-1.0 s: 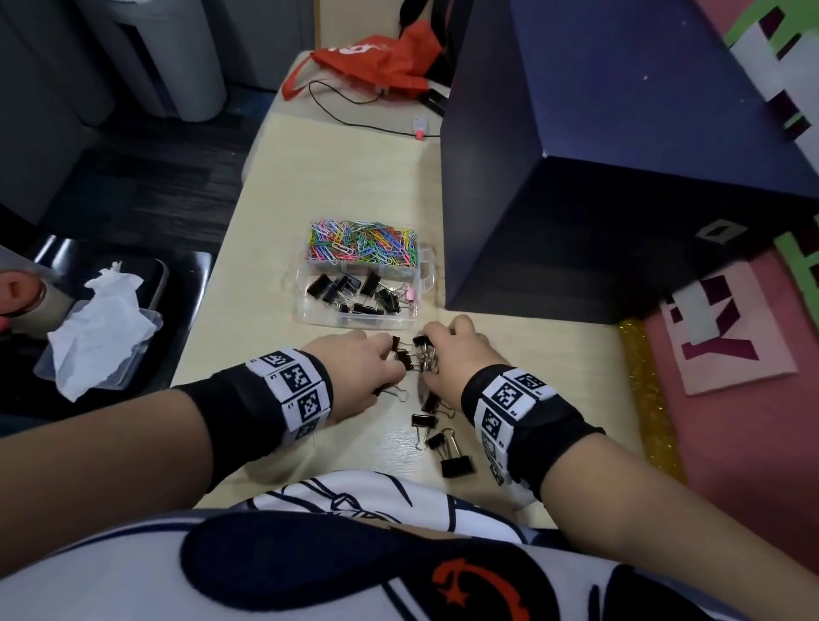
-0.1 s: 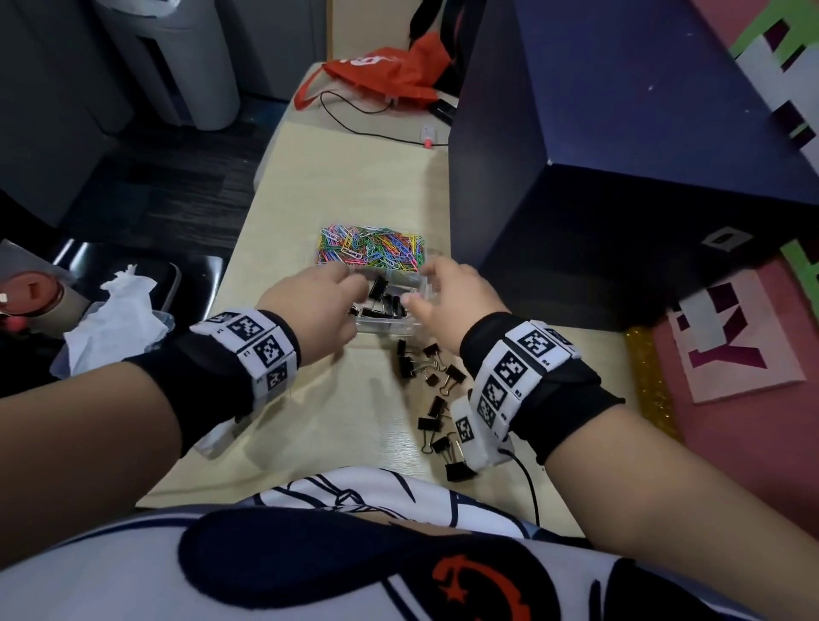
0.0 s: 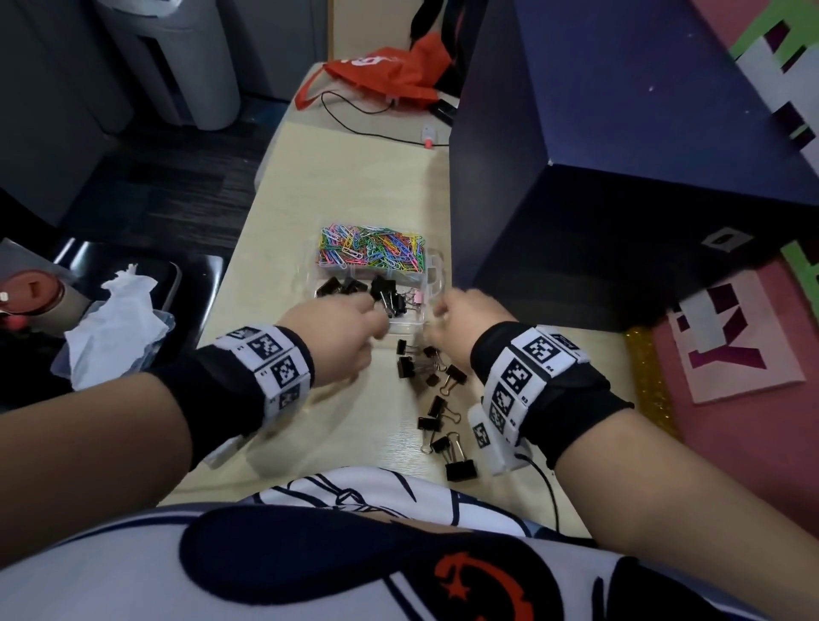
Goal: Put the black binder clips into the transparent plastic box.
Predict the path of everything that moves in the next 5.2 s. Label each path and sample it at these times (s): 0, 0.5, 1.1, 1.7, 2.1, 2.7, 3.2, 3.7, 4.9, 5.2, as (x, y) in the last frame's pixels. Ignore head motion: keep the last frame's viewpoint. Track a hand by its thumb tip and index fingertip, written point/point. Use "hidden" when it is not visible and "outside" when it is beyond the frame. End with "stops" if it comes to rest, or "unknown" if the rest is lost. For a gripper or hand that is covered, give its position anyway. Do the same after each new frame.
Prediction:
black binder clip: (406, 368) (399, 381) (397, 338) hidden hidden hidden hidden hidden hidden hidden
small black binder clip: (402, 347) (402, 347) (402, 347) (382, 368) hidden hidden hidden hidden hidden hidden
small black binder clip: (433, 380) (433, 380) (433, 380) (417, 383) (408, 385) (408, 385) (397, 368) (385, 351) hidden hidden
left hand: (369, 340)/(379, 325) (371, 382)/(395, 362) (389, 336)/(391, 318) (377, 355)/(394, 341) (370, 363)/(372, 359) (361, 300)/(367, 285) (389, 392)/(406, 378) (386, 353)/(387, 337) (416, 372)/(426, 363) (337, 291)/(333, 254)
right hand: (424, 329)/(435, 304) (440, 380)/(434, 353) (452, 368)/(434, 369) (420, 390)/(440, 354) (420, 387)/(410, 373) (415, 314)/(417, 279) (459, 465)/(453, 402) (436, 401)/(430, 376) (465, 401)/(468, 387) (451, 385)/(456, 373)

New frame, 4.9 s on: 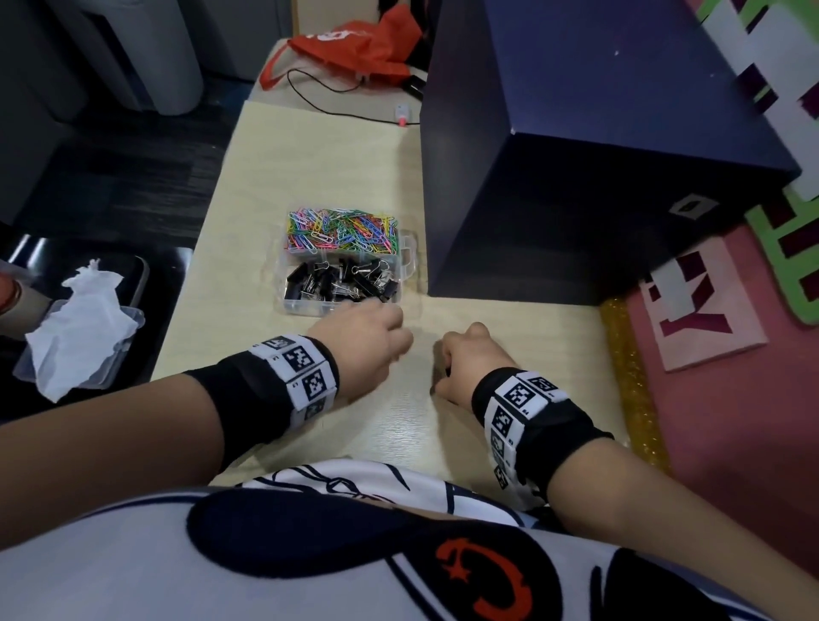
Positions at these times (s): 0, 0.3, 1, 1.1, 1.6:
transparent plastic box: (342, 260) (345, 260) (363, 292) (365, 293) (394, 358)
left hand: (392, 355)/(403, 345) (307, 277)/(300, 239) (318, 266)/(305, 244) (320, 257)/(314, 235) (335, 317)/(314, 339)
right hand: (443, 381)/(446, 367) (428, 366)/(433, 354) (425, 313)/(421, 307) (432, 328)/(429, 324) (426, 377)/(428, 345)

